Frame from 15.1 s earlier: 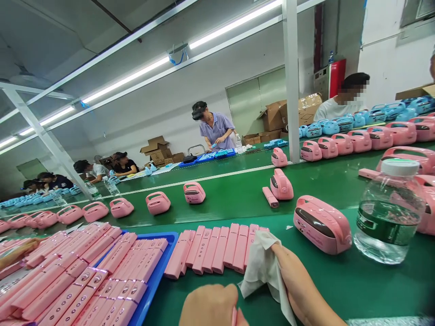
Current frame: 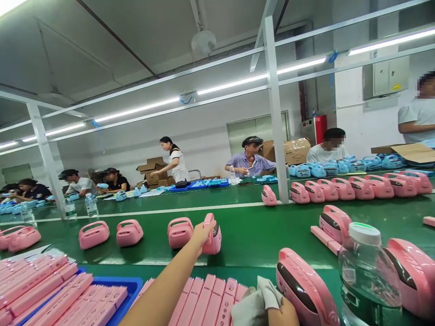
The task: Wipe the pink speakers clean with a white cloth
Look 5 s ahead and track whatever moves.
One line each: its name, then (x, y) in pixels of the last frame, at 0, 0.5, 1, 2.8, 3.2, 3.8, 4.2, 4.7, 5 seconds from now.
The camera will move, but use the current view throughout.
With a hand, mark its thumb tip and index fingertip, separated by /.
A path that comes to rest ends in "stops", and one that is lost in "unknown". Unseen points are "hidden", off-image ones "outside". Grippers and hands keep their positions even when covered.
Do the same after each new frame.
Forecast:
white cloth: (257, 303) (260, 297) (270, 298) hidden (260, 293) (262, 305) (263, 319) outside outside
pink speaker with handle: (211, 235) (215, 230) (222, 239) stops
pink speaker with handle: (180, 234) (180, 234) (180, 234) (190, 236) (184, 262) (196, 313) outside outside outside
pink toy microphone: hidden hidden (244, 295) (238, 254) stops
left hand: (216, 223)/(216, 226) (223, 233)/(219, 219) (256, 313)/(248, 292) (190, 228)/(189, 223) (170, 239)/(182, 240) (185, 281)/(190, 279) outside outside outside
right hand: (262, 280)/(258, 288) (272, 276)/(267, 285) (272, 277)/(270, 289) unknown

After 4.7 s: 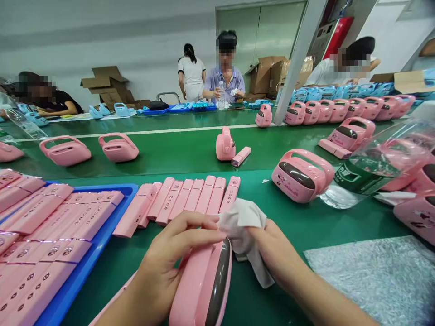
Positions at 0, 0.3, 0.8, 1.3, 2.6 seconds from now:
white cloth: (246, 231) (242, 246) (246, 253) (231, 263) (231, 250)
pink speaker with handle: (203, 285) (207, 272) (209, 273) (194, 276) (191, 272)
left hand: (207, 257)/(227, 242) (209, 248)/(224, 229) (209, 236)/(221, 221) (206, 236)/(213, 219) (196, 226)/(200, 216)
right hand: (237, 216)/(235, 226) (232, 251)/(227, 263) (236, 259)/(244, 274) (225, 297)/(205, 254) (223, 260)/(210, 221)

